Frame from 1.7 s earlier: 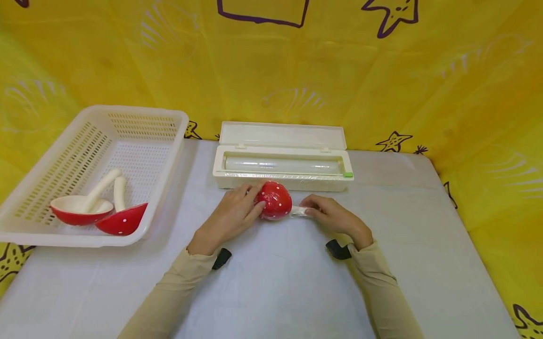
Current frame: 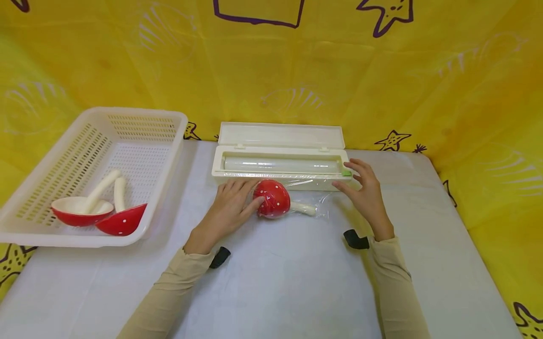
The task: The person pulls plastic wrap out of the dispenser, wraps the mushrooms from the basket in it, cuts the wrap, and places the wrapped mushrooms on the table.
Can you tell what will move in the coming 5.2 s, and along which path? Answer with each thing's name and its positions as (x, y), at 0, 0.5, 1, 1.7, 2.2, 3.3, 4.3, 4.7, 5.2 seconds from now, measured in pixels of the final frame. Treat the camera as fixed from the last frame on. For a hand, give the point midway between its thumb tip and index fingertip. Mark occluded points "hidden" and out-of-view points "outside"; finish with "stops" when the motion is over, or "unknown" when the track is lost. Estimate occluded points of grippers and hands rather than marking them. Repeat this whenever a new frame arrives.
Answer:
green cutter slider: (347, 173) (347, 173) (347, 173) (347, 173) (346, 174) (339, 173) (323, 173) (318, 174) (304, 173)
left hand: (259, 192) (279, 184) (313, 175) (339, 172) (344, 173) (334, 175) (320, 173) (314, 173) (300, 172)

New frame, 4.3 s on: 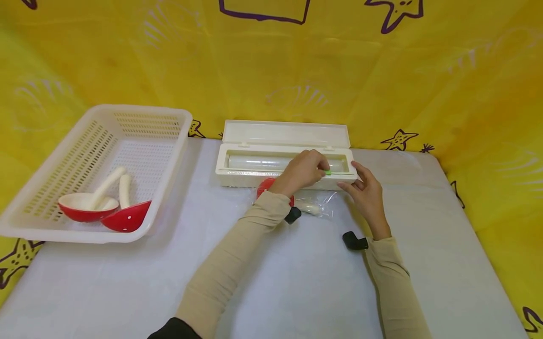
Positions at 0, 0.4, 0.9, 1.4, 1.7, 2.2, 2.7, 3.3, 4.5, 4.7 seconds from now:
green cutter slider: (327, 172) (323, 173) (308, 172) (299, 172) (295, 171) (291, 171) (277, 171) (238, 169) (221, 168) (221, 168)
clear plastic wrap sheet: (306, 201) (306, 201) (306, 201) (306, 201) (306, 201) (306, 201) (306, 201) (306, 201) (290, 201) (290, 204)
left hand: (324, 172) (319, 172) (304, 171) (295, 171) (291, 171) (287, 171) (273, 171) (232, 170) (236, 183) (237, 186)
right hand: (345, 173) (345, 173) (345, 173) (344, 173) (344, 172) (345, 172) (344, 173) (345, 173) (339, 181) (336, 185)

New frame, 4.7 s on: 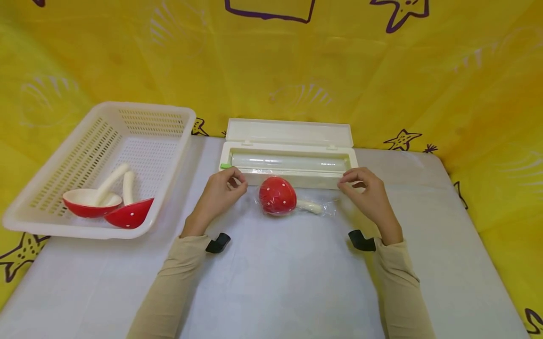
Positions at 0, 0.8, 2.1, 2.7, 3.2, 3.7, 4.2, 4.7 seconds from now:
red toy mushroom with white stem: (283, 198) (282, 199) (279, 202) (282, 213) (282, 209) (291, 212) (298, 215) (324, 211)
clear plastic wrap sheet: (298, 197) (298, 198) (293, 206) (286, 214) (287, 212) (295, 214) (301, 217) (328, 213)
left hand: (241, 184) (264, 186) (266, 193) (265, 210) (269, 215) (275, 216) (280, 213) (279, 210)
right hand: (340, 184) (325, 192) (299, 208) (298, 216) (302, 216) (309, 216) (317, 218) (340, 214)

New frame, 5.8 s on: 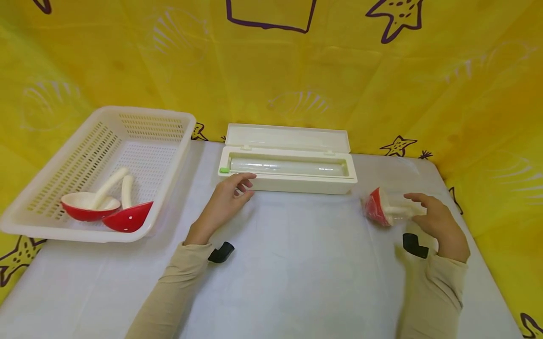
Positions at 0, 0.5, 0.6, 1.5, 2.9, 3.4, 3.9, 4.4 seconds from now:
left hand: (251, 185) (238, 171) (238, 169) (245, 174) (245, 163) (240, 165) (242, 163) (239, 154)
right hand: (409, 206) (362, 186) (348, 184) (320, 178) (325, 168) (327, 168) (329, 168) (334, 162)

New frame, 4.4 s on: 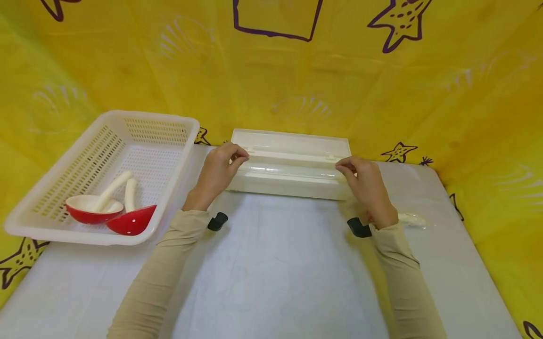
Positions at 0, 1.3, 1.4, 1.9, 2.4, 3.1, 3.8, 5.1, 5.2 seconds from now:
cream plastic wrap dispenser: (290, 170) (293, 181) (294, 181) (292, 187) stops
clear plastic wrap sheet: (291, 167) (300, 158) (300, 158) (299, 157) (299, 147) (302, 133) (302, 171) (288, 227) (288, 235)
left hand: (243, 158) (242, 138) (242, 137) (241, 132) (239, 118) (235, 97) (226, 157) (234, 261) (233, 265)
right hand: (336, 167) (361, 148) (361, 147) (361, 139) (367, 128) (377, 106) (381, 176) (338, 274) (335, 279)

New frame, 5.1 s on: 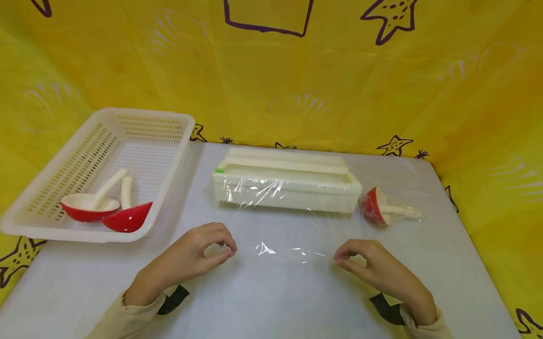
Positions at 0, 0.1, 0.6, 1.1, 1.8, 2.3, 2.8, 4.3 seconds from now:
red toy mushroom with white stem: (128, 213) (128, 213) (128, 213) (128, 213) (128, 213) (128, 213) (130, 213) (177, 190)
clear plastic wrap sheet: (284, 221) (284, 229) (281, 254) (280, 257) stops
left hand: (231, 256) (230, 260) (225, 297) (221, 313) (182, 252) (131, 204) (133, 209) (164, 213)
right hand: (335, 267) (332, 271) (328, 295) (331, 302) stops

